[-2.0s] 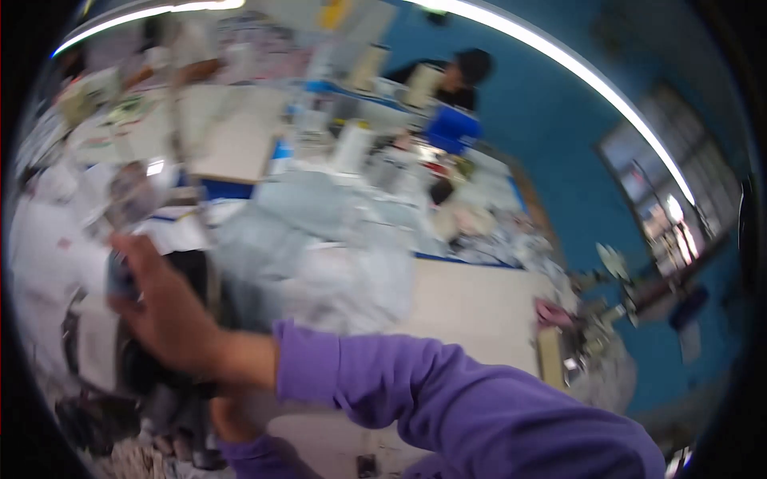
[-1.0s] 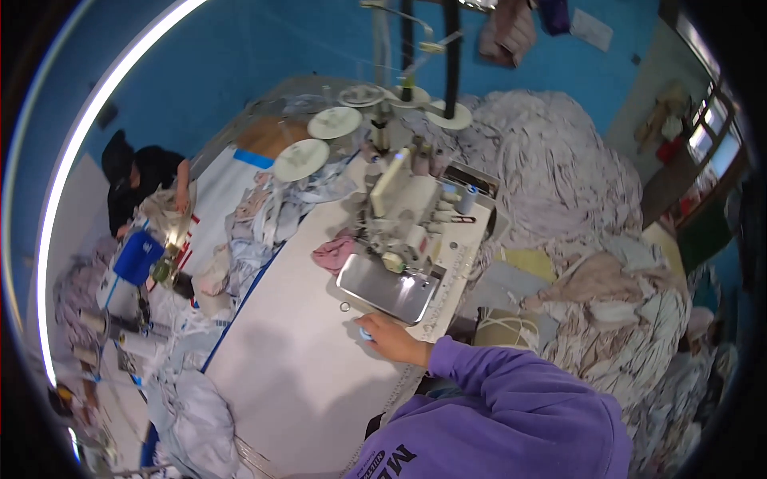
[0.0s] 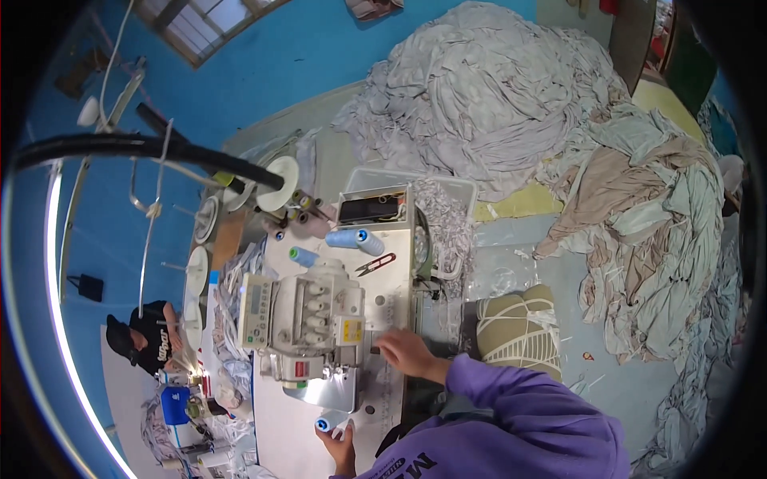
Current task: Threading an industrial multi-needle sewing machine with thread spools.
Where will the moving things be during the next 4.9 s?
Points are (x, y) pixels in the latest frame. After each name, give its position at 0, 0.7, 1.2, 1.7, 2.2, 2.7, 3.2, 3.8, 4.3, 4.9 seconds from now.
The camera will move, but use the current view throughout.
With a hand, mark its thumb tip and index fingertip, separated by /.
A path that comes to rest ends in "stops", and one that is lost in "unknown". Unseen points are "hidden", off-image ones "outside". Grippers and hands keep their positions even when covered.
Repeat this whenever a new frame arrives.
light blue thread spool with dark blue core: (330, 422) (331, 429) (332, 432) (307, 434) (375, 373) (414, 386) (405, 384) (370, 401) (374, 394) (384, 370)
light blue thread spool with dark blue core: (369, 243) (369, 243) (369, 243) (374, 245) (391, 398) (436, 430) (424, 423) (404, 268) (377, 236) (363, 239)
left hand: (351, 428)/(319, 420) (346, 423)/(329, 419) (347, 425)/(334, 422) (315, 437)/(295, 417) (359, 377)/(370, 345) (395, 389)/(405, 353) (392, 388)/(402, 353) (384, 415)/(370, 391) (389, 400)/(374, 379) (396, 384)/(374, 359)
right hand: (384, 355)/(379, 347) (381, 330)/(378, 322) (388, 288)/(398, 278) (376, 247)/(379, 226) (403, 381)/(390, 338) (453, 409)/(442, 357) (442, 399)/(431, 353) (409, 270)/(415, 239) (384, 243)/(383, 220) (389, 385)/(372, 360)

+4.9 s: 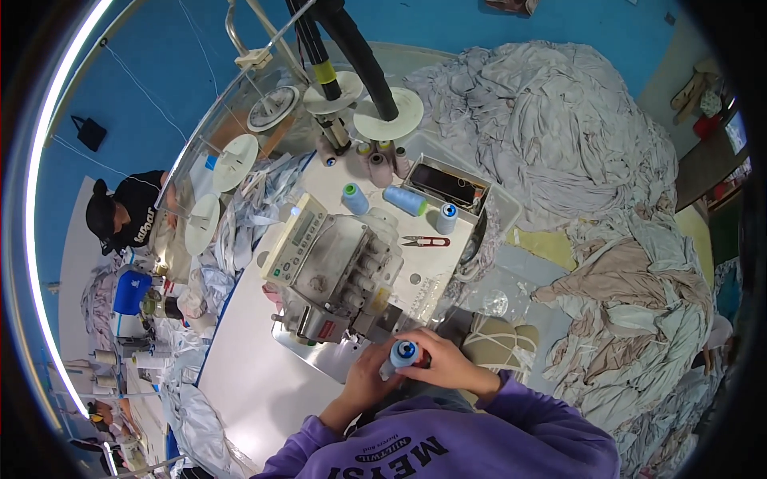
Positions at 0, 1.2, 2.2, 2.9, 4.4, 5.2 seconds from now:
left hand: (402, 373)/(393, 340) (296, 416)/(291, 410) outside outside outside outside
right hand: (405, 375)/(398, 344) (425, 321)/(422, 312) (208, 450)/(206, 447) outside outside outside/(183, 478)

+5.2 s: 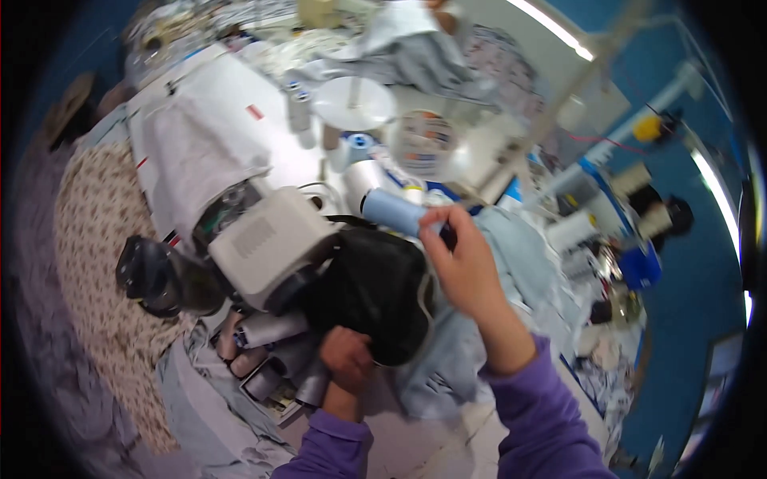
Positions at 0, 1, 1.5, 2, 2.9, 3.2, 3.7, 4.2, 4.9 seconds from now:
light blue thread spool with dark blue core: (398, 213) outside outside outside outside outside outside stops
left hand: (360, 342)/(360, 346) outside outside outside outside outside outside outside unknown
right hand: (418, 234)/(422, 225) outside outside outside outside outside outside unknown

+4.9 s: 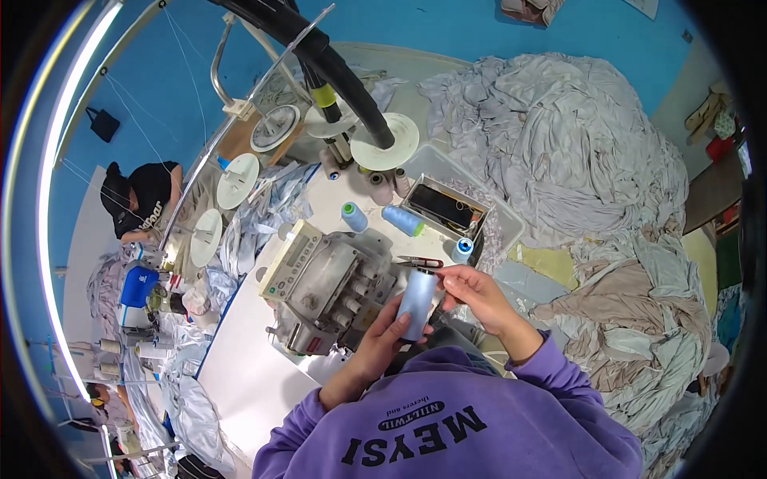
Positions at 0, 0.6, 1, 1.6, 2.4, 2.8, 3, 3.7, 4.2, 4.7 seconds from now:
light blue thread spool with dark blue core: (416, 304) (426, 299) (434, 305) (442, 229) hidden hidden hidden (434, 241) stops
blue thread cone with green core: (354, 217) (354, 217) (354, 217) (354, 217) (354, 217) (358, 218) (359, 202) (475, 284) (483, 305) (479, 311)
left hand: (406, 315)/(413, 295) (419, 315)/(417, 288) (428, 325)/(422, 293) (417, 333)/(409, 301) (409, 328)/(406, 305) (394, 342)/(389, 318) (380, 345)/(377, 319) (454, 319)/(448, 266) (465, 329)/(464, 288) (470, 328)/(472, 292)
right hand: (445, 286)/(435, 278) (458, 296)/(455, 294) (466, 300)/(458, 288) (445, 241)/(452, 221) (381, 218)/(362, 199) (372, 218)/(353, 211) (374, 208)/(362, 191) (503, 268)/(494, 266) (492, 324)/(501, 311) (558, 296)/(558, 302)

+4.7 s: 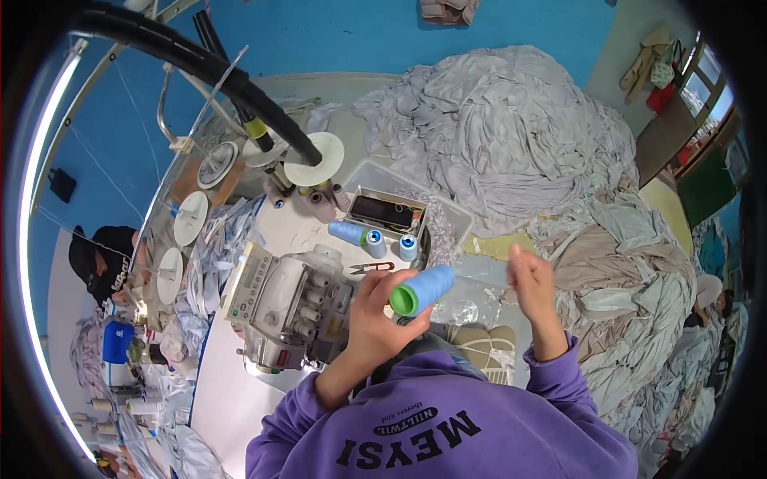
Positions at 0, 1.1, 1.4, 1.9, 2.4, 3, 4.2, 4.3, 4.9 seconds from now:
blue thread cone with green core: (423, 291) (432, 289) (435, 289) (432, 282) (434, 291) (436, 296) (442, 312) (441, 312) (437, 304)
left hand: (420, 310)/(410, 273) (423, 316)/(420, 284) (423, 319)/(423, 288) (408, 314)/(420, 289) (402, 315)/(420, 298) (405, 315)/(424, 300) (419, 340)/(439, 336) (420, 341)/(441, 336) (415, 332)/(435, 330)
right hand: (501, 262)/(504, 268) (460, 291)/(465, 286) (464, 290)/(467, 288) (471, 283)/(471, 272) (472, 284)/(477, 278) (467, 304)/(468, 295) (477, 306)/(478, 296) (476, 305)/(480, 296) (493, 295)/(479, 277)

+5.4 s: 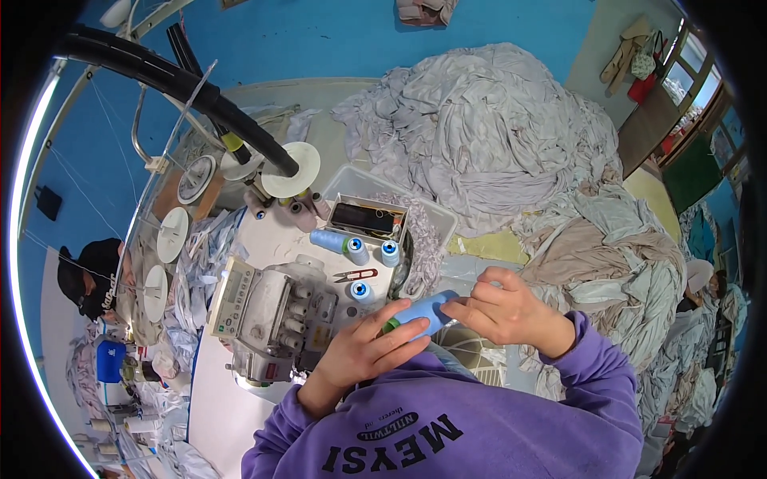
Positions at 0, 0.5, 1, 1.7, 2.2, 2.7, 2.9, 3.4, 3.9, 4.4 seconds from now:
blue thread cone with green core: (423, 316) (424, 301) (422, 298) (421, 300) (420, 301) (425, 296) (423, 289) (419, 286) (460, 279) (477, 295)
left hand: (405, 346)/(426, 338) (401, 323)/(398, 302) (398, 327)/(417, 314) (409, 325)/(400, 289) (397, 309)/(407, 307) (404, 313)/(404, 294) (401, 318)/(396, 297) (392, 313)/(388, 312) (418, 333)/(420, 312) (412, 309)/(415, 294)
right hand: (466, 310)/(453, 304) (514, 267)/(515, 254) (437, 315)/(439, 305) (451, 299)/(438, 292) (471, 294)/(470, 303) (440, 280)/(435, 286) (440, 270)/(436, 283) (443, 262)/(438, 282) (492, 255)/(482, 282) (504, 271)/(479, 275)

